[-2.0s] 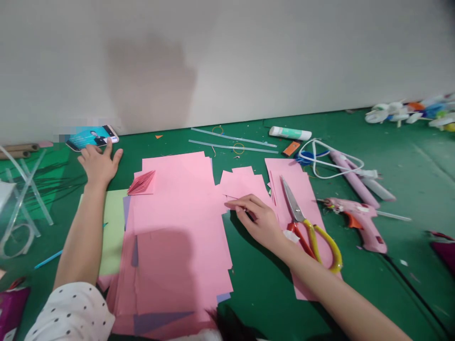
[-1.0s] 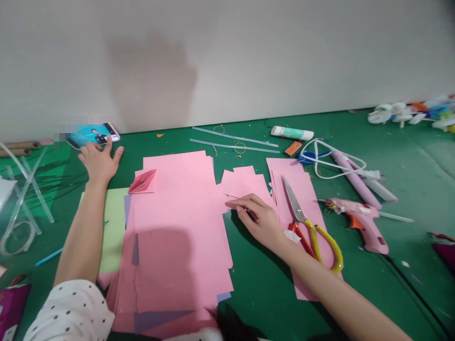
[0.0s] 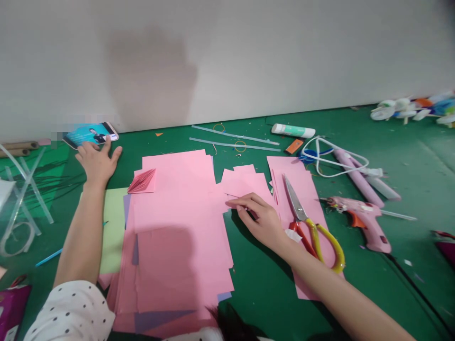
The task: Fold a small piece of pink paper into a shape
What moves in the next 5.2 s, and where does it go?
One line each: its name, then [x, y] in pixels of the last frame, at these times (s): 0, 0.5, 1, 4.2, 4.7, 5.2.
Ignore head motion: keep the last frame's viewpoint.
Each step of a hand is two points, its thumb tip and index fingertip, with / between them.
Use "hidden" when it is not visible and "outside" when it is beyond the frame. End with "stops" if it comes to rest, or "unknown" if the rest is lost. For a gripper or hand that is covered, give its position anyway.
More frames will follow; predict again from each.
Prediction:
pink paper strip: hidden hidden hidden [202, 228] [203, 240] [205, 258]
left hand: [120, 148]/[108, 137] [121, 150]/[110, 140] [121, 150]/[111, 142] [199, 241]/[196, 212] unknown
right hand: [239, 206]/[229, 204] [239, 206]/[228, 204] [239, 206]/[229, 205] [199, 238]/[205, 215] [214, 215]/[209, 198] [198, 240]/[184, 219]

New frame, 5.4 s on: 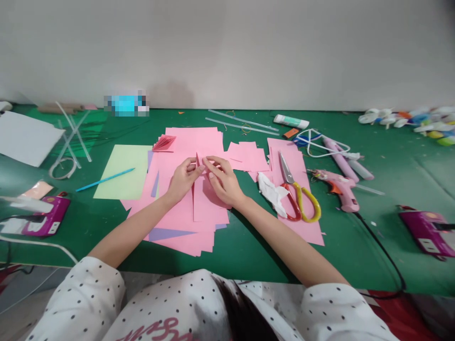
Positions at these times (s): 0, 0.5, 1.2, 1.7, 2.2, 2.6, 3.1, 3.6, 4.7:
left hand: [205, 166]/[203, 163] [205, 166]/[204, 171] [204, 165]/[201, 168] [209, 173]/[202, 172] [212, 177]/[204, 178] [210, 175]/[198, 181] [209, 174]/[207, 163] [209, 174]/[208, 163] [211, 176]/[211, 165]
right hand: [210, 175]/[200, 161] [210, 168]/[208, 166] [209, 173]/[209, 175] [209, 171]/[209, 171] [211, 167]/[214, 172] [211, 166]/[215, 171] [212, 165]/[217, 171] [214, 163]/[216, 170] [218, 161]/[217, 165]

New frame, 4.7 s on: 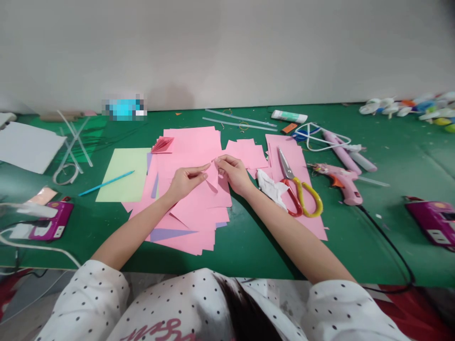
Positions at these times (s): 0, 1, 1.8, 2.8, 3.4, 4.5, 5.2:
left hand: [209, 176]/[209, 165] [208, 177]/[208, 165] [203, 172]/[204, 161] [203, 168]/[201, 173] [204, 169]/[198, 176] [203, 168]/[194, 176] [202, 167]/[199, 172]
right hand: [216, 160]/[215, 164] [213, 159]/[213, 164] [209, 163]/[212, 171] [205, 174]/[208, 180] stops

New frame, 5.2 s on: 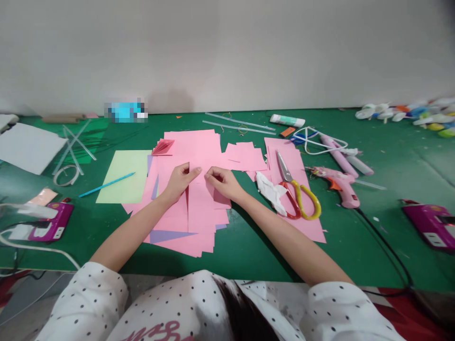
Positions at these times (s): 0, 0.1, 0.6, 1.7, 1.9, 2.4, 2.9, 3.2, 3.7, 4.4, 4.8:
left hand: [203, 169]/[199, 174] [203, 171]/[199, 175] [202, 170]/[199, 175] [198, 164]/[190, 175] [196, 164]/[193, 164] [202, 169]/[201, 159] [205, 174]/[207, 165] stops
right hand: [205, 176]/[209, 182] [204, 177]/[210, 182] [205, 177]/[210, 183] [209, 170]/[215, 181] [209, 170]/[215, 180] [209, 169]/[214, 180] [209, 167]/[212, 175] stops

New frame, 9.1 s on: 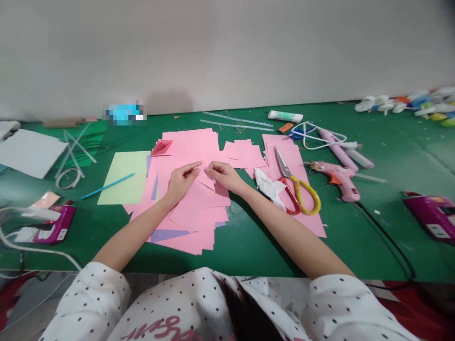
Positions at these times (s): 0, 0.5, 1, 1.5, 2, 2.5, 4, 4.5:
left hand: [200, 169]/[202, 162] [199, 169]/[201, 161] [198, 167]/[199, 161] [200, 167]/[192, 176] [203, 170]/[198, 176] [202, 170]/[197, 175] [191, 161]/[186, 170] [193, 162]/[187, 171]

